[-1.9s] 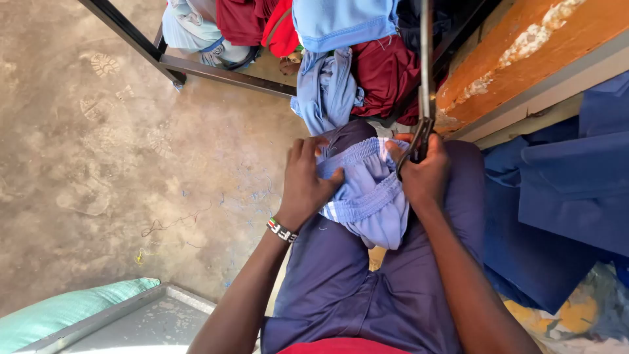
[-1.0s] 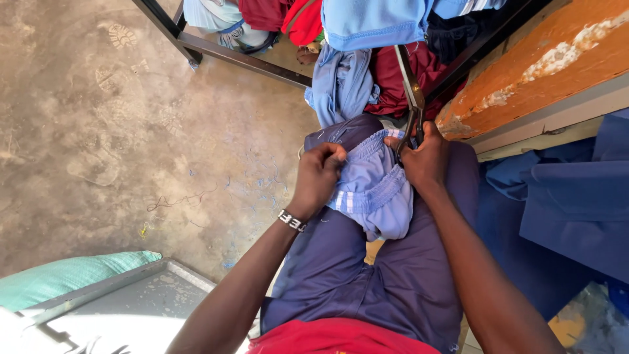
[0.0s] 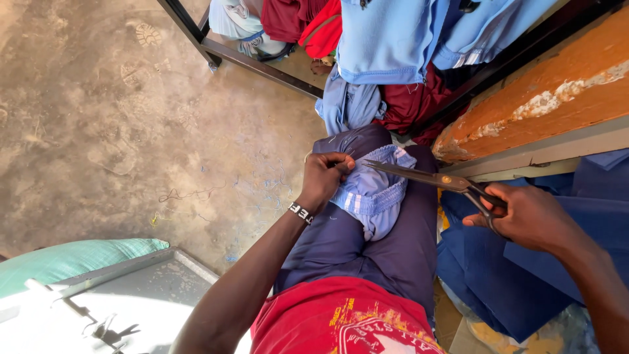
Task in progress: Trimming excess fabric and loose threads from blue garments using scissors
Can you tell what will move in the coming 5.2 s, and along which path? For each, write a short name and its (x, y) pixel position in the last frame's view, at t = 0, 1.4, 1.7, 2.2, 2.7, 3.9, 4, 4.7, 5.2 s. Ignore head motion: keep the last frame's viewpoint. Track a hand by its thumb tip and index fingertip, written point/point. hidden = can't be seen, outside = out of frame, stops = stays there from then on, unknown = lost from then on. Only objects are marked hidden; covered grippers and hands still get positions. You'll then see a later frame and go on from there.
large black-handled scissors: (438, 180) (401, 176) (396, 180) (440, 172) (441, 187) (425, 185) (425, 184) (448, 186) (441, 190)
left hand: (355, 162)/(356, 163) (317, 139)/(319, 140) (328, 142)/(329, 145) (324, 143)/(329, 137) (351, 162)/(360, 164) (346, 163)/(357, 161) (346, 164)/(357, 160) (385, 155)/(362, 156) (355, 148)/(362, 147)
right hand: (465, 224)/(494, 217) (429, 217)/(463, 202) (426, 219)/(452, 197) (463, 221)/(498, 212) (464, 233)/(503, 228) (450, 231)/(487, 225) (450, 230)/(488, 224) (470, 234)/(509, 230) (462, 236)/(497, 233)

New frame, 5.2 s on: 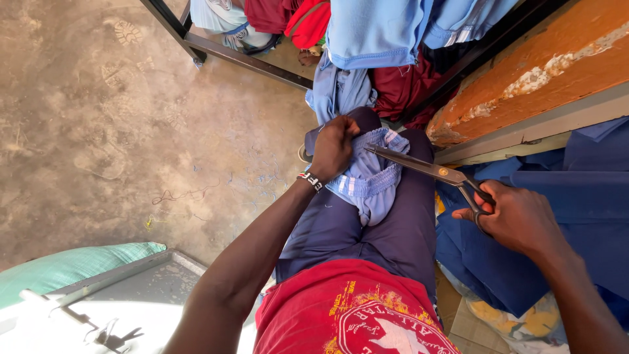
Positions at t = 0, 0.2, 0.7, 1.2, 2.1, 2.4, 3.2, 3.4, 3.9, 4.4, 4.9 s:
large black-handled scissors: (435, 171) (427, 171) (418, 166) (428, 166) (446, 163) (426, 153) (356, 117) (362, 116) (523, 114) (390, 146) (388, 156)
light blue track trousers with elastic waistband: (371, 172) (366, 172) (376, 180) (366, 171) (373, 172) (367, 168) (359, 170) (364, 172) (412, 147) (336, 135) (333, 127)
left hand: (347, 133)/(355, 132) (335, 120)/(343, 121) (378, 169)/(383, 139) (319, 141)/(334, 128) (366, 121)/(372, 127) (326, 112)/(328, 123) (308, 154)/(305, 164) (344, 168)/(339, 170) (333, 92)/(346, 70) (290, 110)/(291, 113) (355, 166)/(358, 156)
right hand: (458, 214)/(492, 209) (448, 214)/(482, 208) (439, 207)/(468, 203) (445, 211)/(479, 207) (450, 208)/(477, 216) (433, 199)/(464, 206) (387, 148)/(397, 140) (399, 146)/(407, 141) (569, 168)/(575, 170) (404, 183)/(416, 184) (389, 195)/(409, 200)

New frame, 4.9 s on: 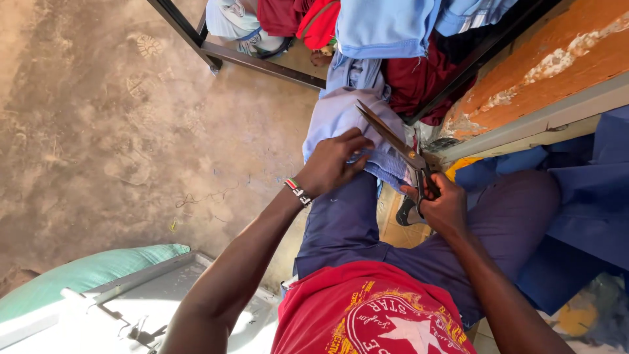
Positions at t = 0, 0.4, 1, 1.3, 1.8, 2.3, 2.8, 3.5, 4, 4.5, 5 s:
large black-handled scissors: (403, 148) (422, 150) (433, 166) (423, 176) (431, 185) (423, 183) (418, 180) (421, 181) (425, 184) (428, 185) (444, 188)
light blue track trousers with elastic waistband: (346, 122) (357, 120) (342, 120) (336, 127) (340, 128) (340, 127) (340, 129) (353, 134) stops
left hand: (369, 158)/(371, 148) (374, 162)/(382, 148) (354, 158)/(358, 154) (341, 162)/(343, 166) (347, 168)/(346, 171) (341, 164)/(347, 162) (330, 173)/(348, 164) (344, 150)/(348, 154) (339, 168)/(351, 164) (359, 174)/(368, 154) (348, 167)/(359, 161)
right hand: (406, 187)/(426, 191) (419, 187)/(436, 193) (440, 208)/(461, 202) (434, 219)/(462, 217) (447, 228)/(470, 225) (448, 221)/(467, 220) (445, 219)/(472, 211) (446, 224)/(470, 218) (445, 228)/(472, 222) (448, 230)/(475, 224) (460, 236)/(490, 230)

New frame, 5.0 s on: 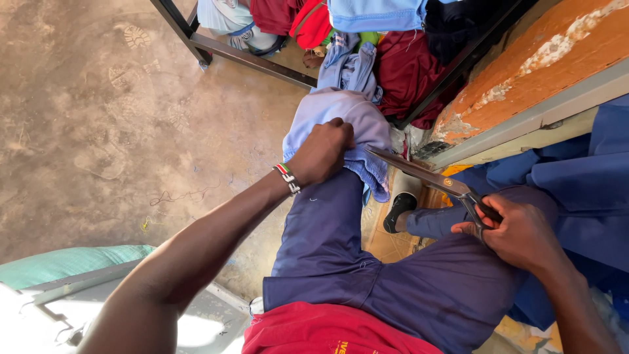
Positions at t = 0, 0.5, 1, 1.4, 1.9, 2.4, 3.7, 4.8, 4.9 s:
large black-handled scissors: (438, 180) (420, 173) (416, 175) (416, 173) (424, 177) (432, 179) (457, 153) (385, 121) (385, 119)
light blue track trousers with elastic waistband: (346, 113) (345, 112) (347, 116) (347, 123) (340, 129) (355, 125) (367, 133) (359, 111) (358, 110)
left hand: (336, 152)/(348, 146) (331, 151)/(348, 143) (339, 148)/(347, 142) (316, 130)/(330, 127) (276, 126)/(272, 128) (351, 149)/(354, 151) (291, 122)/(293, 99) (378, 160)/(365, 142) (375, 152)/(368, 144)
right hand: (455, 231)/(487, 225) (446, 219)/(477, 215) (440, 217)/(465, 208) (460, 216)/(467, 214) (441, 224)/(474, 217) (450, 230)/(482, 218) (455, 204)/(491, 208) (389, 163)/(400, 165) (387, 162)/(398, 167)

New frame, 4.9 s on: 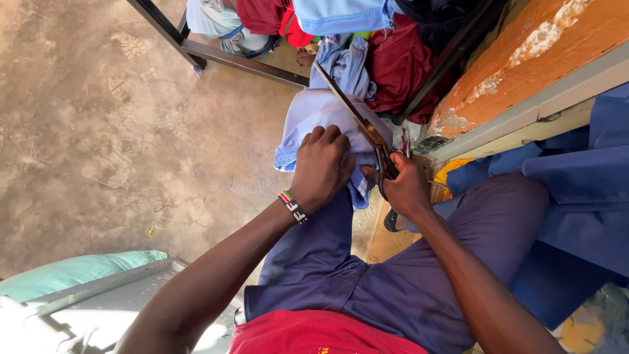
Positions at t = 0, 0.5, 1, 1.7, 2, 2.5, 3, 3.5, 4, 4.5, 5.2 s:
large black-handled scissors: (364, 124) (367, 132) (369, 138) (361, 144) (361, 145) (369, 149) (382, 167) (377, 168) (360, 132) (358, 134) (386, 152)
light blue track trousers with elastic waistband: (332, 117) (337, 122) (326, 118) (307, 126) (305, 123) (305, 135) (299, 128) (303, 127) (311, 137) (323, 137) (322, 130)
left hand: (352, 159)/(344, 152) (332, 141)/(335, 142) (331, 156)/(341, 145) (306, 156)/(309, 147) (310, 154)/(306, 153) (298, 142)/(293, 145) (292, 143)/(291, 146) (285, 157)/(298, 150) (249, 180)/(242, 154) (285, 177)/(301, 148) (315, 158)/(321, 157)
right hand: (368, 168)/(380, 172) (367, 177)/(388, 185) (369, 187)/(390, 190) (363, 186)/(384, 192) (363, 187)/(386, 193) (385, 192)/(406, 184) (408, 207)/(439, 201) (414, 206)/(435, 192) (359, 193)/(378, 179) (364, 183)/(377, 178) (394, 199)/(407, 191)

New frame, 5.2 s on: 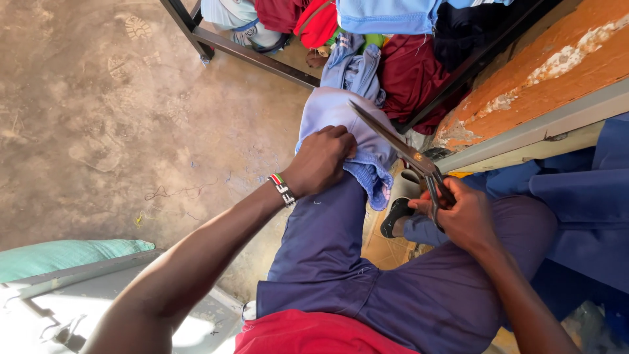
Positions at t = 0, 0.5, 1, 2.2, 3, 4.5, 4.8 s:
large black-handled scissors: (410, 154) (428, 183) (424, 183) (395, 150) (367, 174) (413, 104) (386, 127)
light blue track trousers with elastic waistband: (352, 126) (357, 123) (357, 124) (351, 140) (355, 143) (333, 154) (336, 164)
left hand: (342, 154)/(348, 154) (335, 156)/(352, 149) (341, 151)/(351, 148) (302, 176)/(325, 133) (302, 164)/(307, 163) (290, 61)/(291, 77) (263, 161)/(266, 156)
right hand: (415, 200)/(427, 194) (446, 239)/(481, 228) (443, 238)/(476, 224) (399, 203)/(423, 198) (382, 225)/(397, 220) (383, 182)/(407, 173) (387, 178)/(394, 172)

